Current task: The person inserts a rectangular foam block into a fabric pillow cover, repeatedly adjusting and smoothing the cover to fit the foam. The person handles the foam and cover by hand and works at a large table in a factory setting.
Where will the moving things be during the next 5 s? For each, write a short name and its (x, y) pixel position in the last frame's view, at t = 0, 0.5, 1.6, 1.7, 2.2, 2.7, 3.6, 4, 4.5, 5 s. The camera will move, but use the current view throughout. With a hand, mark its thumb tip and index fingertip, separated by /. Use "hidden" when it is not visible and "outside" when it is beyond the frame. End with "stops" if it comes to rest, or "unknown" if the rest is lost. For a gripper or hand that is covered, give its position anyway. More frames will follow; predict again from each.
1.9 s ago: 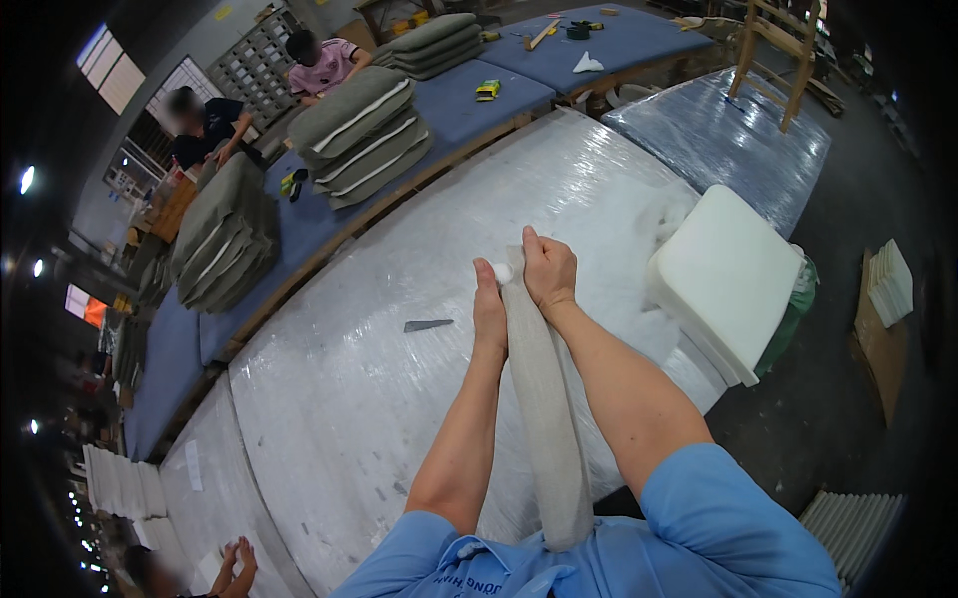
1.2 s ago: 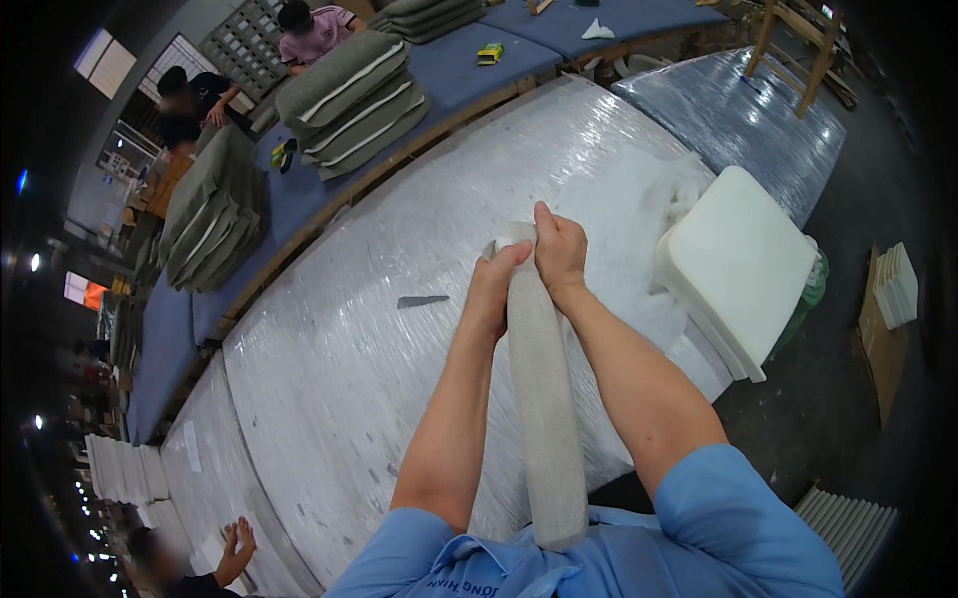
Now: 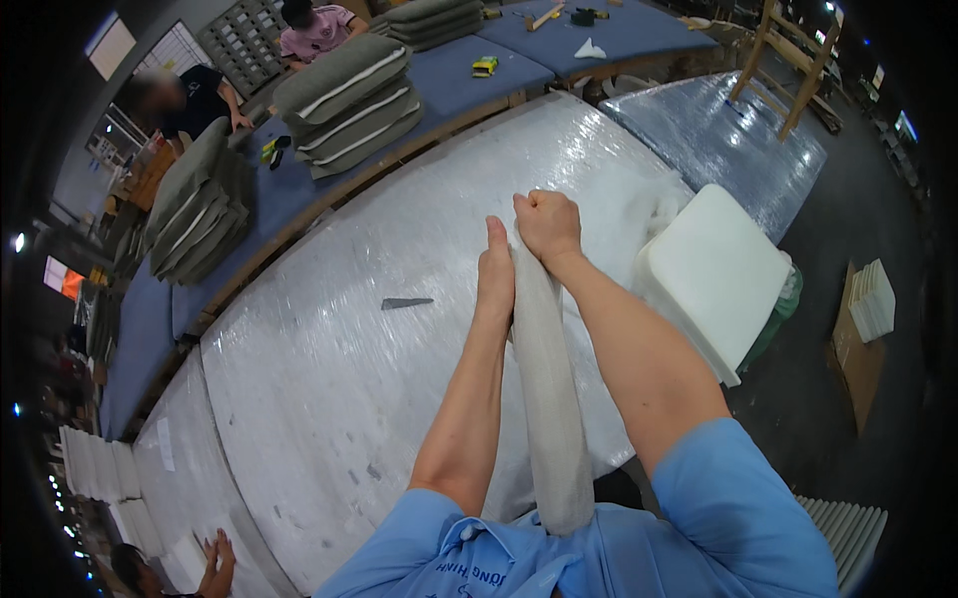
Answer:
foam cushion in light grey fabric cover: (546, 377) (549, 367) (550, 367) (548, 366) (546, 366) (549, 364) (553, 373) (564, 383) (576, 389) (571, 394)
left hand: (487, 214)/(529, 251) (513, 254)/(515, 238) (519, 238)/(527, 230) (517, 235)/(525, 229) (514, 236)/(527, 238) (518, 222)/(521, 245) (503, 275)/(499, 250) (529, 285)/(532, 249) (557, 365)/(549, 316) (543, 441)/(539, 387)
right hand: (517, 196)/(527, 220) (546, 194)/(552, 225) (552, 227)/(547, 235) (549, 225)/(545, 234) (544, 229)/(541, 238) (542, 210)/(547, 236) (593, 250)/(584, 231) (561, 280)/(568, 242) (568, 368)/(586, 307) (606, 437)/(595, 380)

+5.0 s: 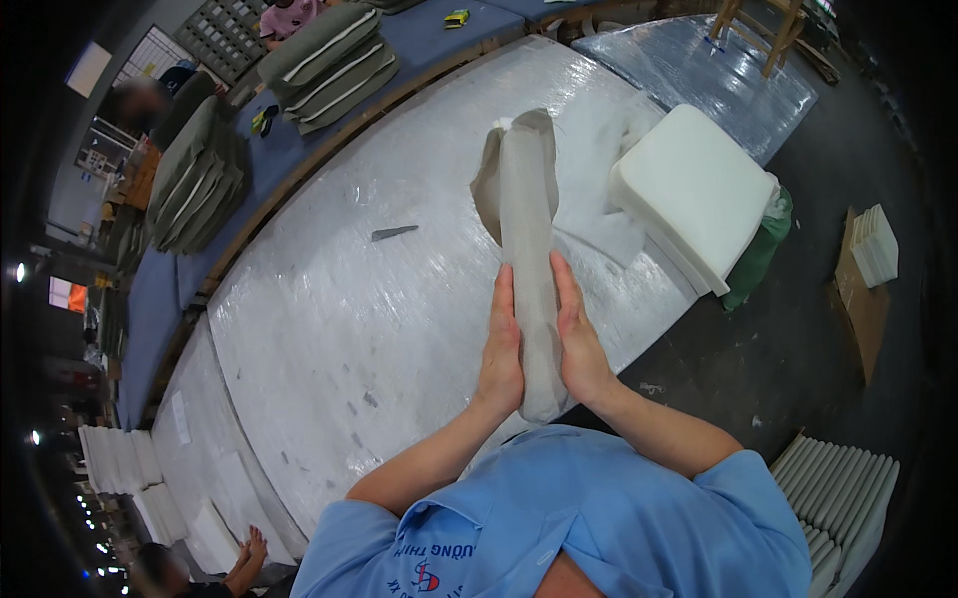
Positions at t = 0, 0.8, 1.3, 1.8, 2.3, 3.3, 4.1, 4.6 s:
foam cushion in light grey fabric cover: (531, 266) (543, 273) (553, 254) (530, 258) (538, 242) (518, 245) (519, 254) (520, 260)
left hand: (506, 311)/(504, 268) (525, 338)/(518, 284) (551, 332)/(544, 283) (507, 300)/(505, 267) (520, 282)/(507, 251) (480, 222)/(485, 206) (488, 212)/(486, 197) (485, 238)/(481, 216)
right hand: (567, 300)/(558, 257) (593, 348)/(582, 272) (563, 354)/(595, 280) (561, 290)/(563, 248) (551, 269)/(561, 217) (541, 208)/(524, 178) (510, 176)/(518, 150) (521, 223)/(513, 184)

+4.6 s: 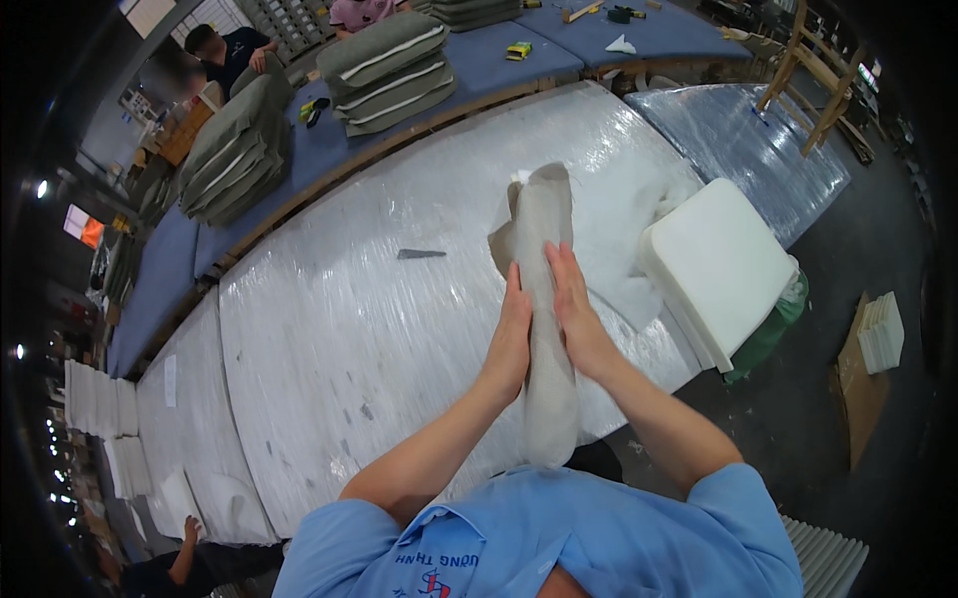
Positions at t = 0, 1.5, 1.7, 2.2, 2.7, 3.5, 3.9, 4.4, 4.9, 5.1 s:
foam cushion in light grey fabric cover: (545, 317) (490, 332) (491, 346) (485, 365) (486, 365) (505, 350) (508, 360) (499, 340) (487, 336) (508, 345)
left hand: (516, 290)/(514, 264) (500, 413)/(450, 396) (492, 414)/(454, 400) (451, 414)/(462, 400) (501, 406)/(456, 404) (521, 414)/(478, 406) (558, 414)/(511, 404) (531, 405)/(488, 396) (520, 403)/(478, 393) (544, 425)/(517, 406)
right hand: (555, 285)/(552, 241) (501, 422)/(446, 387) (504, 424)/(456, 402) (481, 422)/(464, 388) (463, 405)/(476, 390) (522, 409)/(495, 371) (545, 417)/(534, 383) (548, 370)/(507, 341) (522, 369)/(504, 336) (558, 377)/(545, 352)

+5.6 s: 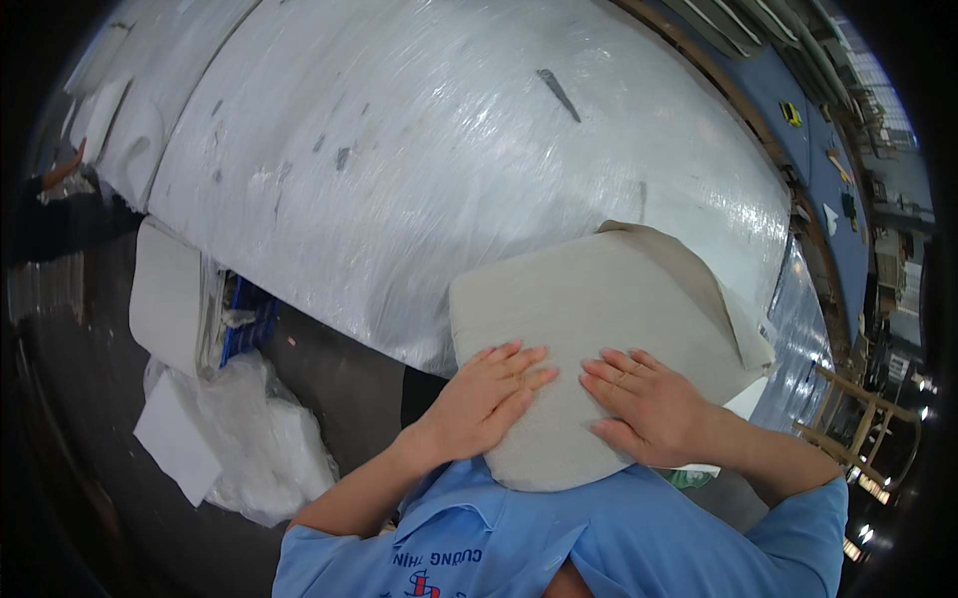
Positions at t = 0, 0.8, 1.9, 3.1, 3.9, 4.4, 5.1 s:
foam cushion in light grey fabric cover: (591, 341) (580, 359) (580, 353) (601, 333) (649, 321) (645, 327) (630, 317)
left hand: (525, 396)/(549, 369) (475, 318)/(499, 303) (521, 340)/(533, 321) (492, 287)/(508, 284) (525, 353)/(500, 276) (525, 338)/(495, 290) (512, 343)/(486, 313)
right hand: (599, 429)/(592, 378) (508, 341)/(507, 306) (644, 389)/(637, 332) (640, 374)/(652, 347) (539, 381)/(542, 290) (525, 361)/(521, 302) (523, 348)/(515, 306)

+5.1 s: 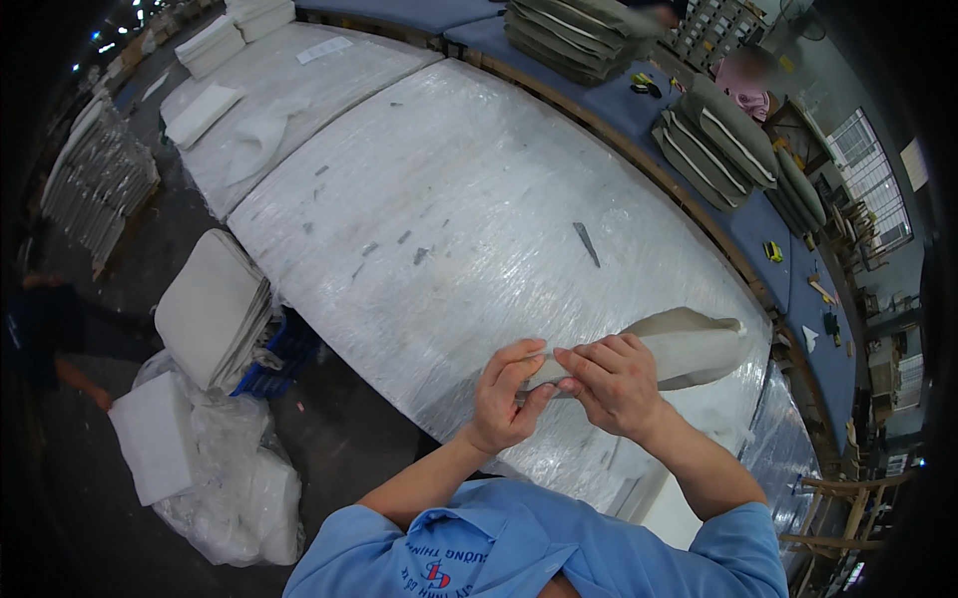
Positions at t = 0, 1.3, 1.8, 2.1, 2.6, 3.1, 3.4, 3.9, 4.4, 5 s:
foam cushion in light grey fabric cover: (629, 362) (648, 342) (662, 347) (661, 347) (656, 370) (672, 376) (659, 382) (646, 398) (674, 403) (661, 401)
left hand: (553, 380)/(541, 356) (578, 345)/(580, 306) (592, 354)/(596, 320) (592, 349)/(589, 336) (588, 359)/(586, 349) (582, 367)/(581, 359) (571, 371)/(566, 352) (552, 403)/(530, 405) (566, 395)/(565, 378) (577, 395)/(573, 385)
right hand: (560, 383)/(560, 352) (607, 325)/(624, 320) (603, 346)/(612, 328) (605, 343)/(619, 347) (724, 371)/(747, 351) unknown

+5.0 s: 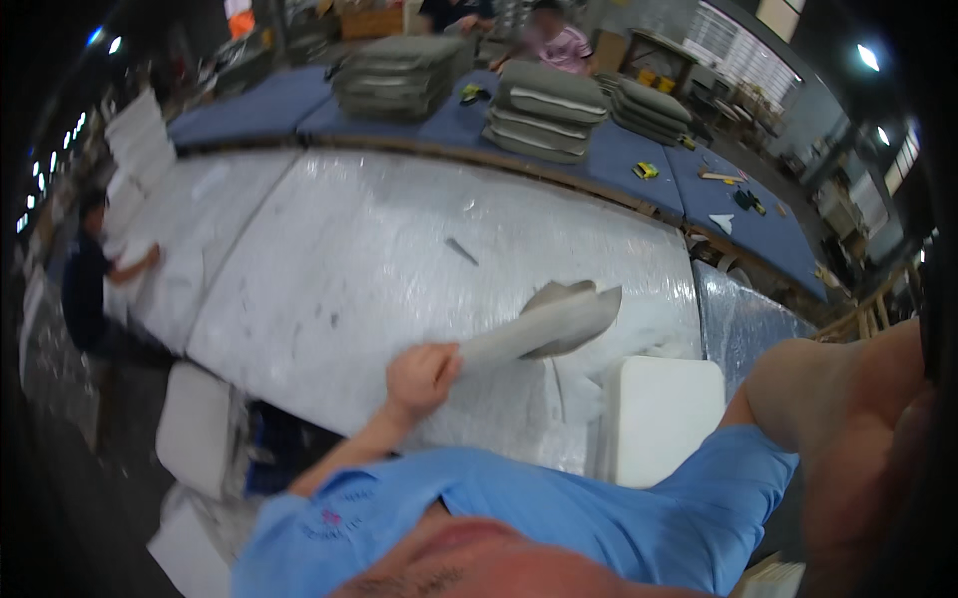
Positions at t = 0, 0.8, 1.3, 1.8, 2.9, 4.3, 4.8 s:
foam cushion in light grey fabric cover: (536, 332) (540, 327) (523, 342) (516, 345) (452, 375) (438, 422) (447, 435)
left hand: (456, 358)/(452, 352) (464, 366)/(459, 351) (470, 369)/(464, 351) (471, 381)/(457, 353) (378, 399)/(355, 357) (385, 475)/(399, 455) (389, 454)/(411, 453)
right hand: (824, 292)/(849, 281) (782, 313)/(816, 306) unknown

